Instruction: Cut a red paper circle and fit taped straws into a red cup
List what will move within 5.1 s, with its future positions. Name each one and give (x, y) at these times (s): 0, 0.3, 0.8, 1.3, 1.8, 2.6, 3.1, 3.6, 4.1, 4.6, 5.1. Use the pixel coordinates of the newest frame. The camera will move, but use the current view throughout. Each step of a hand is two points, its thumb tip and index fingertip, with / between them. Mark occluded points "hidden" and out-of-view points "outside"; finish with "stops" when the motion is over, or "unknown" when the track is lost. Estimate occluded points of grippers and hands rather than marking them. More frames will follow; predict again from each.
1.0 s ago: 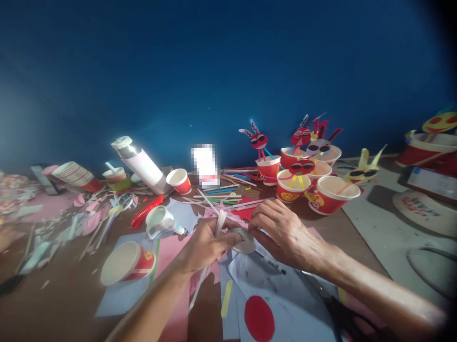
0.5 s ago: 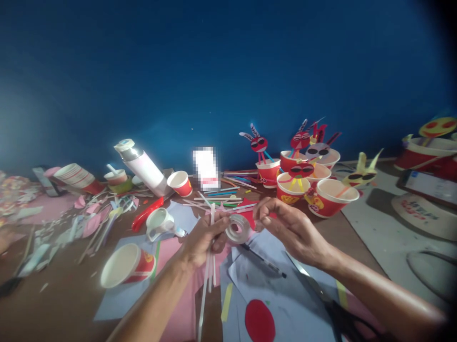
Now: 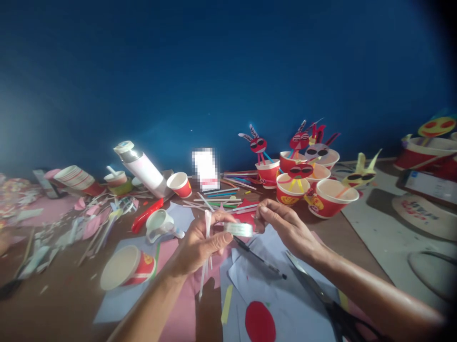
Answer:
roll of clear tape: (239, 230) (238, 232) (230, 222) (232, 224) (231, 224) (245, 242) (241, 242) (241, 239) (242, 245) (242, 242) (245, 246)
bunch of white straws: (207, 243) (207, 239) (201, 240) (202, 240) (201, 240) (215, 240) (222, 240) (215, 239) (224, 239) (220, 238) (227, 238)
left hand: (232, 233)/(236, 225) (235, 238)/(238, 227) (223, 224)/(226, 217) (225, 224)/(228, 217) (224, 223)/(227, 217) (241, 248)/(245, 238) (245, 248)/(246, 241) (234, 242)/(233, 239) (237, 249)/(233, 246) (233, 248)/(236, 242) (242, 246)/(246, 243)
right hand: (261, 207)/(262, 222) (260, 208)/(262, 226) (264, 218)/(264, 224) (269, 220)/(270, 219) (263, 207)/(264, 213) (254, 248)/(254, 239) (248, 243)/(248, 240) (252, 244)/(245, 238) (246, 253)/(243, 247) (245, 254)/(243, 243) (244, 261)/(238, 244)

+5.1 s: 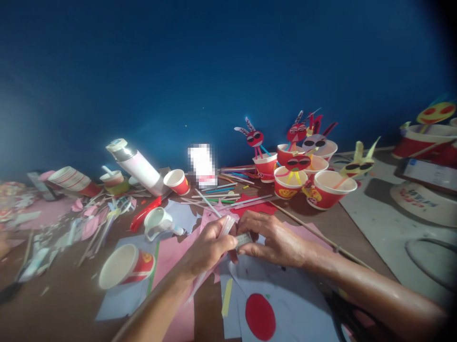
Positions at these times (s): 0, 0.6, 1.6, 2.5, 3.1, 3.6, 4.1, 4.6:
roll of clear tape: (242, 240) (239, 232) (241, 229) (241, 226) (240, 227) (239, 225) (242, 231) (241, 224)
bunch of white straws: (224, 233) (214, 237) (214, 240) (213, 239) (216, 238) (215, 237) (217, 238) (214, 241)
left hand: (239, 240)/(243, 237) (227, 233)/(234, 231) (232, 232)/(235, 231) (236, 235)/(238, 227) (236, 239)/(240, 227) (235, 229)/(238, 227) (232, 236)/(237, 235) (236, 231)/(241, 224)
right hand: (241, 255)/(235, 239) (247, 239)/(245, 235) (250, 235)/(244, 232) (252, 230)/(245, 224) (253, 228)/(246, 225) (249, 228)/(241, 215) (248, 237)/(246, 227) (252, 226)/(246, 218)

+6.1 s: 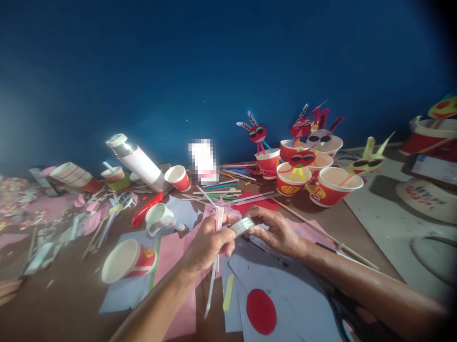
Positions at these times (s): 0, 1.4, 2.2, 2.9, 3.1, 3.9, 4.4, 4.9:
roll of clear tape: (242, 227) (242, 230) (242, 229) (241, 215) (241, 215) (240, 217) (244, 230) (248, 242)
bunch of white straws: (218, 237) (217, 239) (217, 240) (220, 233) (219, 230) (227, 227) stops
left hand: (233, 235)/(241, 230) (232, 229)/(236, 233) (233, 229)/(236, 231) (242, 223)/(243, 218) (243, 224)/(241, 220) (244, 226)/(240, 218) (247, 227)/(237, 235) (248, 231)/(248, 223)
right hand: (249, 232)/(245, 224) (248, 233)/(244, 225) (249, 231)/(246, 226) (253, 207)/(245, 203) (254, 206)/(247, 205) (251, 221)/(250, 224) (253, 212)/(252, 218) (251, 224)/(247, 227)

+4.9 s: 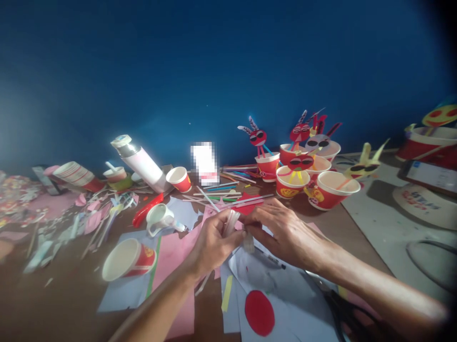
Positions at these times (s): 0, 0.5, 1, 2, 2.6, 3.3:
roll of clear tape: (248, 241) (250, 255) (251, 250) (245, 241) (245, 248) (216, 319)
bunch of white straws: (229, 227) (229, 225) (228, 224) (231, 225) (231, 227) (195, 292)
left hand: (248, 231)/(248, 223) (246, 234)/(243, 233) (244, 230)/(241, 232) (239, 225)/(244, 226) (236, 227)/(240, 223) (200, 282)/(211, 280)
right hand: (251, 224)/(247, 227) (251, 229)/(249, 235) (254, 224)/(241, 222) (248, 227)/(245, 230) (240, 229)/(240, 232) (203, 215)/(200, 210)

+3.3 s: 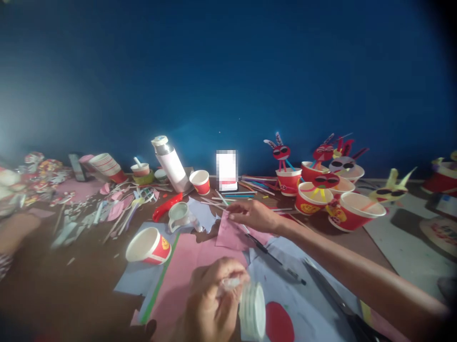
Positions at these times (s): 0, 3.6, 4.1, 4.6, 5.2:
roll of clear tape: (252, 312) (228, 289) (238, 300) (239, 302) hidden
bunch of white straws: (230, 284) (219, 254) (231, 260) (235, 261) (244, 264)
white ceramic mug: (180, 216) hidden hidden (198, 213) (190, 203)
left hand: (234, 275)/(244, 275) (237, 255)/(236, 260) (248, 263)/(246, 269) (247, 271)/(253, 280) (252, 278)/(253, 277)

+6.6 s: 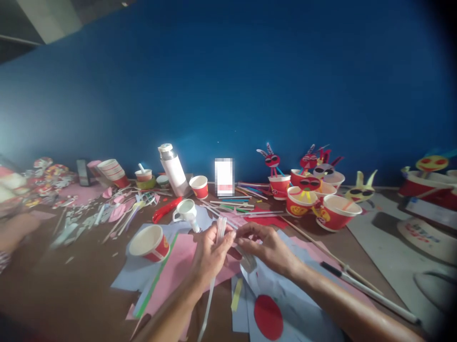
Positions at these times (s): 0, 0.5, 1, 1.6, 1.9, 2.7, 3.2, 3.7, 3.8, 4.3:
roll of clear tape: (247, 260) (254, 244) (277, 226) (282, 237) (277, 239) (277, 241) hidden hidden hidden hidden
bunch of white straws: (218, 239) (223, 236) (231, 213) (243, 231) (242, 232) (244, 232) (249, 220) stops
left hand: (235, 231)/(233, 234) (242, 233)/(240, 225) (245, 210)/(244, 210) (256, 222)/(257, 224) (256, 224)/(258, 226) (258, 223)/(256, 229) (254, 219)/(250, 229) (251, 216)/(249, 227) stops
right hand: (239, 239)/(236, 237) (250, 228)/(246, 232) (268, 205)/(267, 209) (264, 216)/(266, 224) (262, 217)/(264, 226) (260, 219)/(263, 227) (261, 222)/(259, 225) (262, 221)/(258, 219) (261, 221)/(258, 223) (263, 224)/(259, 226)

